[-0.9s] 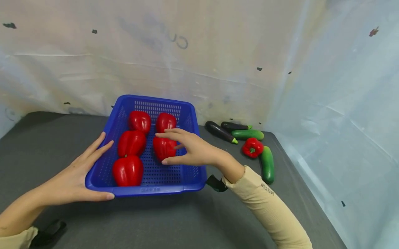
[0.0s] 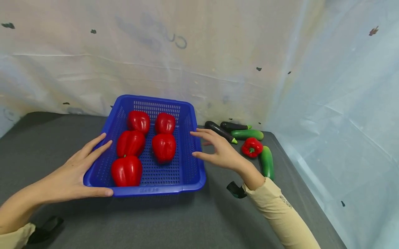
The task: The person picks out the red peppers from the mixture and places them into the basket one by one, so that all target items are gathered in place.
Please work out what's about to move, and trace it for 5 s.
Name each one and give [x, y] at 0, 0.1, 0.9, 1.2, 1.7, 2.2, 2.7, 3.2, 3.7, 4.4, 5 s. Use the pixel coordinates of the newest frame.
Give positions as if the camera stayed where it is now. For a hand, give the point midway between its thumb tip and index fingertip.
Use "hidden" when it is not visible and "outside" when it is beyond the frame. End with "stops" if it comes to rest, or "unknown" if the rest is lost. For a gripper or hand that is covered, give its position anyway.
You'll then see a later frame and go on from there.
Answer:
right hand: [190, 145] [193, 144] [218, 147] [223, 148] [229, 150] [234, 152] [241, 152] [244, 151] [245, 148] [241, 144] [243, 150]

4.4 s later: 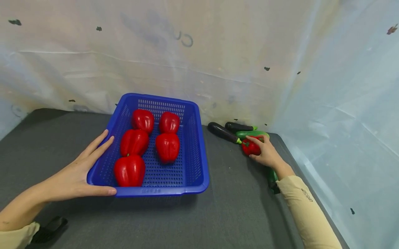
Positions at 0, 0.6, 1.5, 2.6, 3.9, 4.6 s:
red bell pepper: [252, 146] [251, 153] [245, 151] [233, 150] [214, 143] [200, 144]
right hand: [247, 146] [248, 152] [240, 152] [229, 152] [211, 146] [196, 144]

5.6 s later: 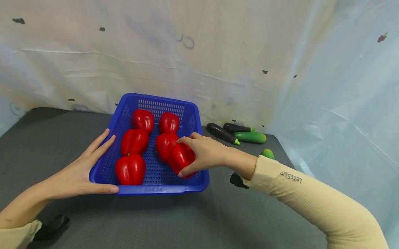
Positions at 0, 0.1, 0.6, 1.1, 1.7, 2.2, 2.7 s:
red bell pepper: [182, 160] [180, 162] [175, 168] [167, 171] stops
right hand: [175, 159] [173, 161] [166, 166] [162, 158] [168, 150] [173, 149] [177, 150]

